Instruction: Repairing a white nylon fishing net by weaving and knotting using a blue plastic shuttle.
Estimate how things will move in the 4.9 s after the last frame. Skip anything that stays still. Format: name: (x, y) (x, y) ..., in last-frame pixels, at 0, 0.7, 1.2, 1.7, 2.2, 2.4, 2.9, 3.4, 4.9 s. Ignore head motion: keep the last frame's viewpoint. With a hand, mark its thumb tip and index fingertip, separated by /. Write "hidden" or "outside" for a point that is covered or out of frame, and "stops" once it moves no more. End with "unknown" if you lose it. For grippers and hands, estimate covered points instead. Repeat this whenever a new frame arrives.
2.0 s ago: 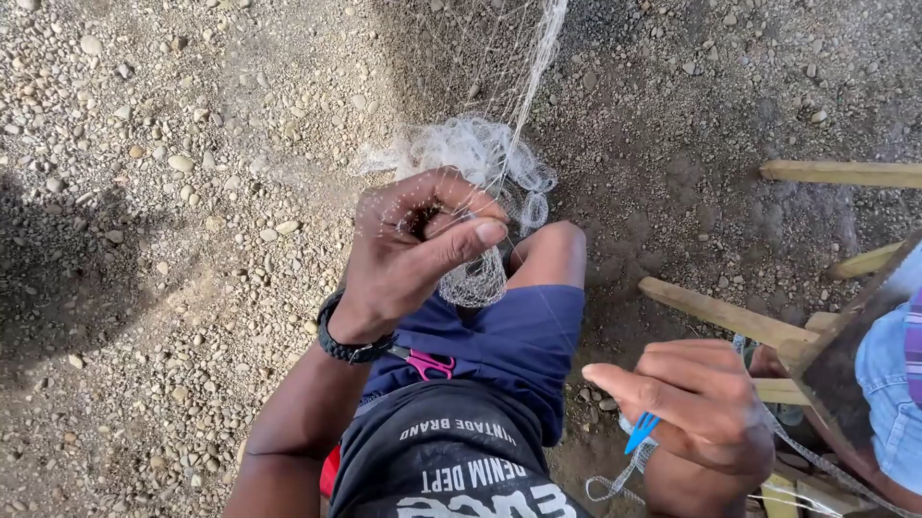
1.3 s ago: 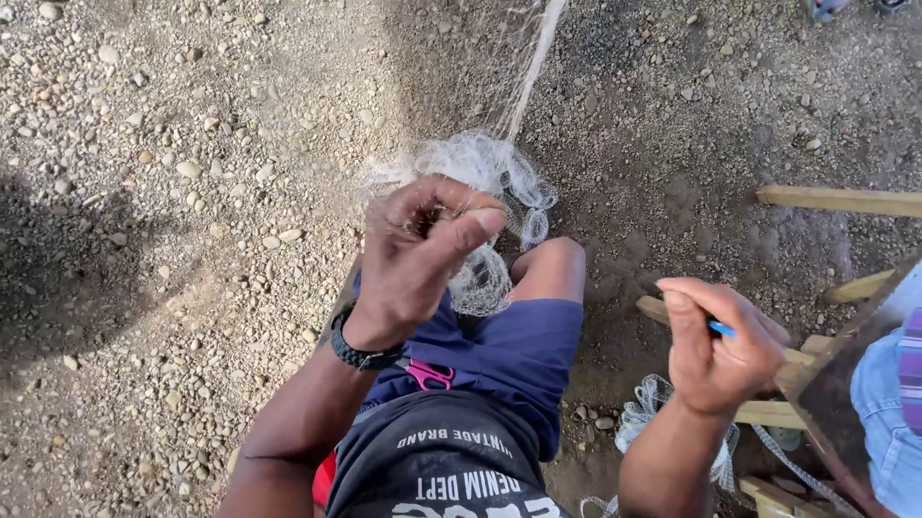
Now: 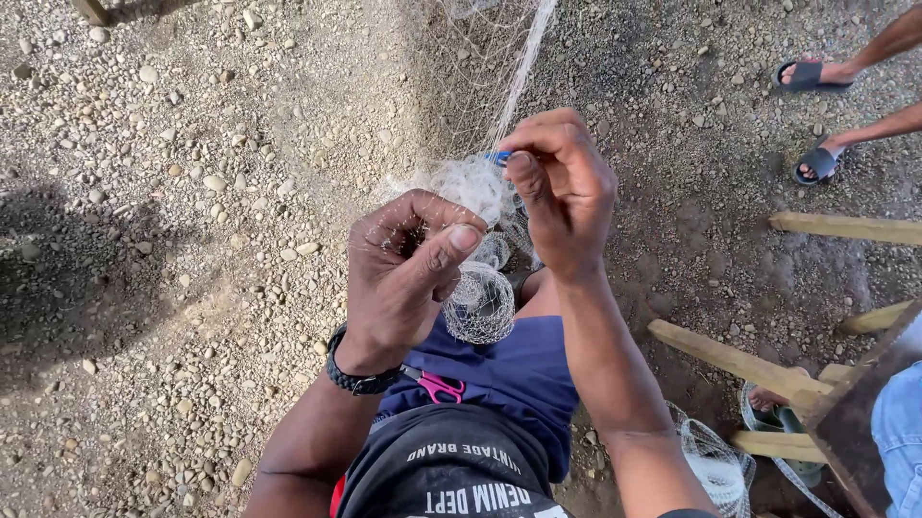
blue plastic netting shuttle: (504, 157) (563, 206) (564, 317) (565, 398) (551, 246) (531, 212) (681, 241) (821, 218) (561, 356)
white nylon fishing net: (475, 190) (492, 188) (480, 188) (509, 176) (503, 177) (496, 179) (505, 176) (483, 182) (513, 177)
left hand: (472, 231)/(468, 236) (496, 235)/(493, 226) (473, 239)/(475, 224) (506, 203)/(504, 187) (479, 194)/(505, 205) (489, 206)/(513, 224) (510, 213)/(513, 197) (461, 206)/(465, 188) (506, 213)/(519, 206)
right hand: (516, 161)/(505, 152) (569, 218)/(572, 198) unknown

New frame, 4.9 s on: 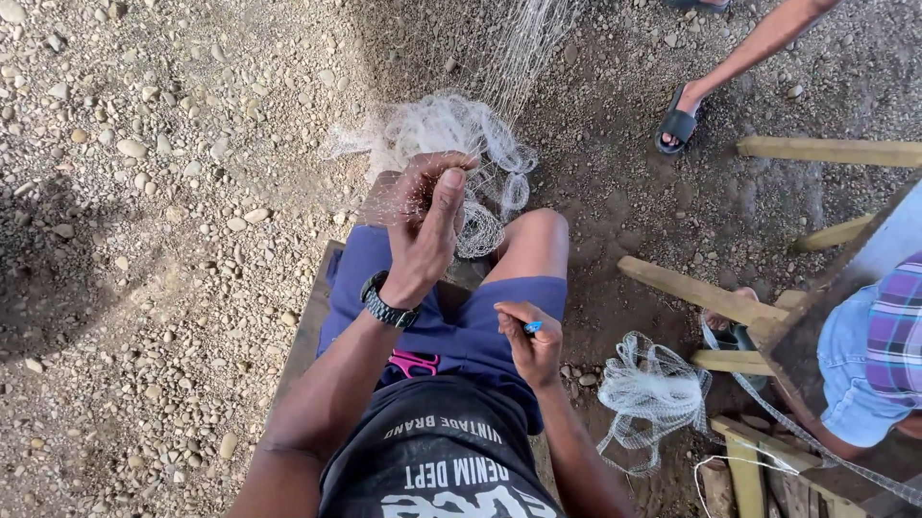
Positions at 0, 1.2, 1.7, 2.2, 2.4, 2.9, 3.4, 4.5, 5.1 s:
blue plastic netting shuttle: (533, 328) (513, 317) (525, 368) outside (645, 182) (499, 210) (516, 204) (461, 268) (762, 288)
white nylon fishing net: (468, 144) (469, 148) (453, 163) (469, 174) (448, 181) (439, 180) (444, 179) (450, 186) (457, 180)
left hand: (462, 188)/(477, 178) (467, 200)/(481, 190) (461, 205)/(456, 179) (462, 219)/(466, 200) (438, 224)/(447, 215) (474, 237)/(479, 225) (475, 237)/(482, 225) (487, 241)/(491, 230) (499, 237)/(504, 211)
right hand: (503, 313)/(495, 308) (484, 304)/(477, 299) (491, 351)/(477, 339) outside/(359, 470) (659, 226)/(670, 143) (515, 228)/(520, 182) (531, 216)/(549, 183) (471, 278)/(476, 228) (821, 303)/(807, 276)

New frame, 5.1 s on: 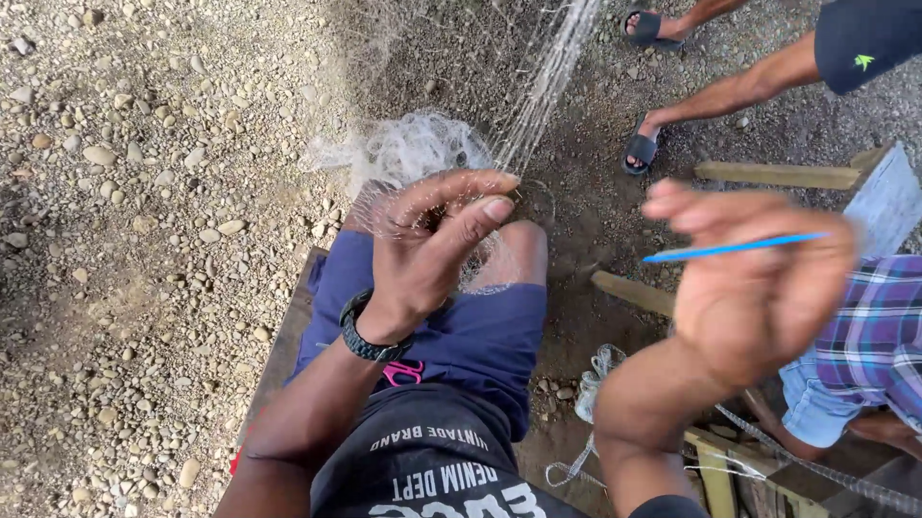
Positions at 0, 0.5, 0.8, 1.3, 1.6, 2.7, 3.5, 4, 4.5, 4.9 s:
blue plastic netting shuttle: (738, 248) (897, 341) (730, 380) (566, 371) (609, 280) (517, 277) (473, 287) (498, 177) (468, 242) (476, 205)
white nylon fishing net: (468, 155) (451, 145) (470, 144) (477, 153) (458, 151) (488, 130) (453, 157) (459, 162) (493, 151) (471, 141)
left hand: (506, 209)/(510, 186) (485, 199)/(486, 174) (496, 197)/(504, 178) (474, 202)/(479, 187) (461, 224)/(485, 175) (543, 190)/(547, 150) (404, 111)/(428, 121) (422, 162)/(449, 163) (458, 147)/(481, 150) (431, 89)/(461, 87)
right hand: (787, 255)/(774, 235) (870, 332)/(854, 301) (719, 355)/(706, 339) (546, 357)/(531, 339) (595, 281)/(586, 244) (505, 243)/(508, 233) (459, 264)/(453, 246) (506, 181)/(506, 158) (450, 238)/(459, 199) (463, 182)/(454, 167)

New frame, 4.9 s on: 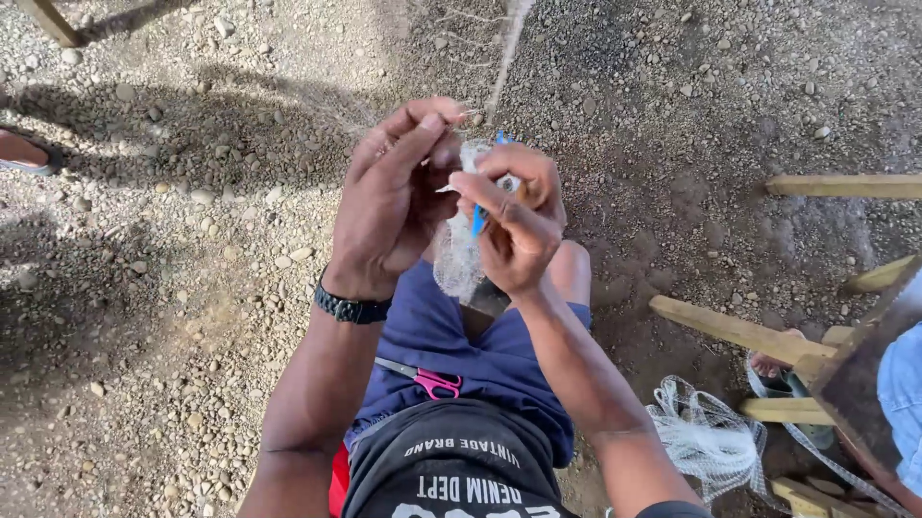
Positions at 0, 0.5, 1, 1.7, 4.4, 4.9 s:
blue plastic netting shuttle: (480, 213) (758, 298) (901, 218) (668, 151) (734, 6) (702, 188)
white nylon fishing net: (473, 155) (468, 173) (477, 174) (478, 168) (449, 177) (453, 171)
left hand: (433, 113)/(461, 109) (429, 156)/(443, 154) (478, 212)/(471, 195) (466, 171)/(481, 175) (427, 181)/(429, 176) (434, 196)/(433, 194)
right hand: (468, 193)/(457, 179) (916, 355)/(881, 316) (873, 207)/(824, 179) (699, 163)/(620, 73) (663, 1)/(672, 19) (650, 188)/(642, 183)

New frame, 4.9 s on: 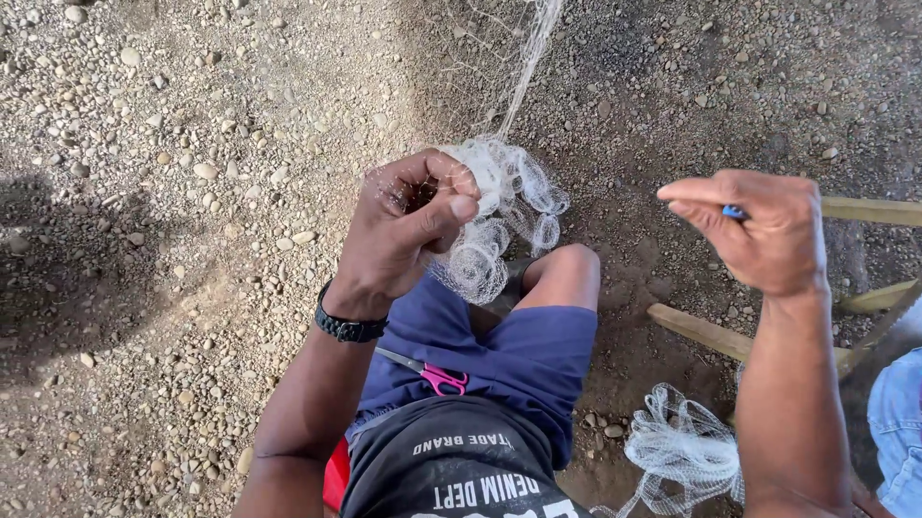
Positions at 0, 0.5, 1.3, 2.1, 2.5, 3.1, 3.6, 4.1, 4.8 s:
blue plastic netting shuttle: (733, 213) (563, 471) (488, 197) (760, 444) (678, 290) (715, 427) (742, 408) (770, 334) (510, 146)
white nylon fishing net: (493, 180) (512, 180) (472, 182) (495, 178) (502, 182) (523, 183) (537, 187) (534, 182) (477, 197)
left hand: (471, 205)/(469, 202) (511, 250)/(486, 211) (450, 189)/(467, 196) (475, 219)/(487, 203) (495, 239)/(485, 213) (517, 247)/(512, 229) (537, 239)/(544, 224) (520, 219)/(530, 215) (419, 183)/(427, 166)
right hand: (679, 207)/(672, 202) (567, 504)/(486, 419) (508, 189)/(506, 173) (762, 476)/(805, 480) (642, 296)/(649, 259) (653, 362)/(647, 357) (676, 354)/(680, 335) (690, 286)/(688, 282) (532, 152)/(510, 139)

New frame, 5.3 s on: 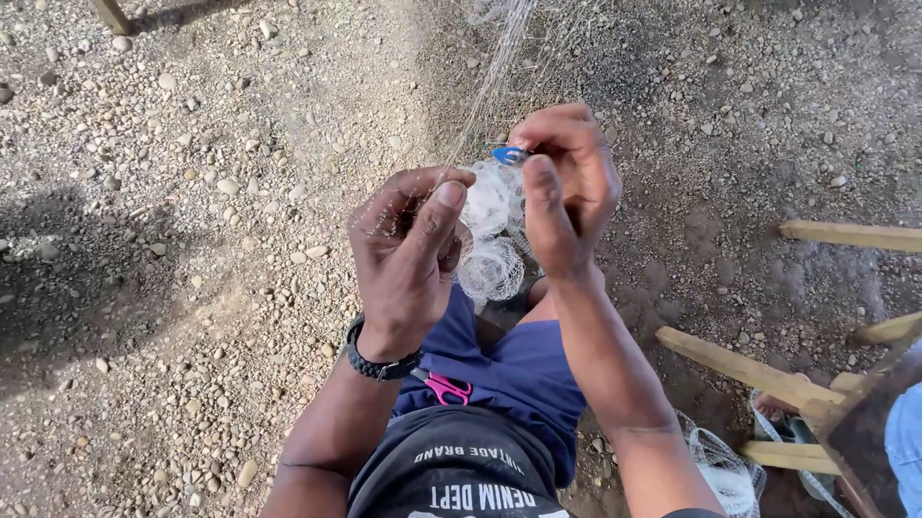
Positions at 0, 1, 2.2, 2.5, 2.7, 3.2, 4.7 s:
blue plastic netting shuttle: (510, 154) (823, 304) (577, 249) (537, 214) (597, 230) (750, 207) (569, 377)
white nylon fishing net: (487, 194) (513, 192) (532, 179) (517, 176) stops
left hand: (458, 183)/(463, 172) (481, 203)/(495, 197) (493, 192)/(516, 210) (502, 207)/(523, 224) (522, 215)/(534, 217) (477, 180)/(490, 167) (503, 210)/(513, 205)
right hand: (536, 159)/(519, 139) outside/(919, 341) (598, 246)/(557, 236) (554, 206)/(548, 198) (618, 259)/(582, 196) (816, 219)/(752, 198) (542, 348)/(531, 331)

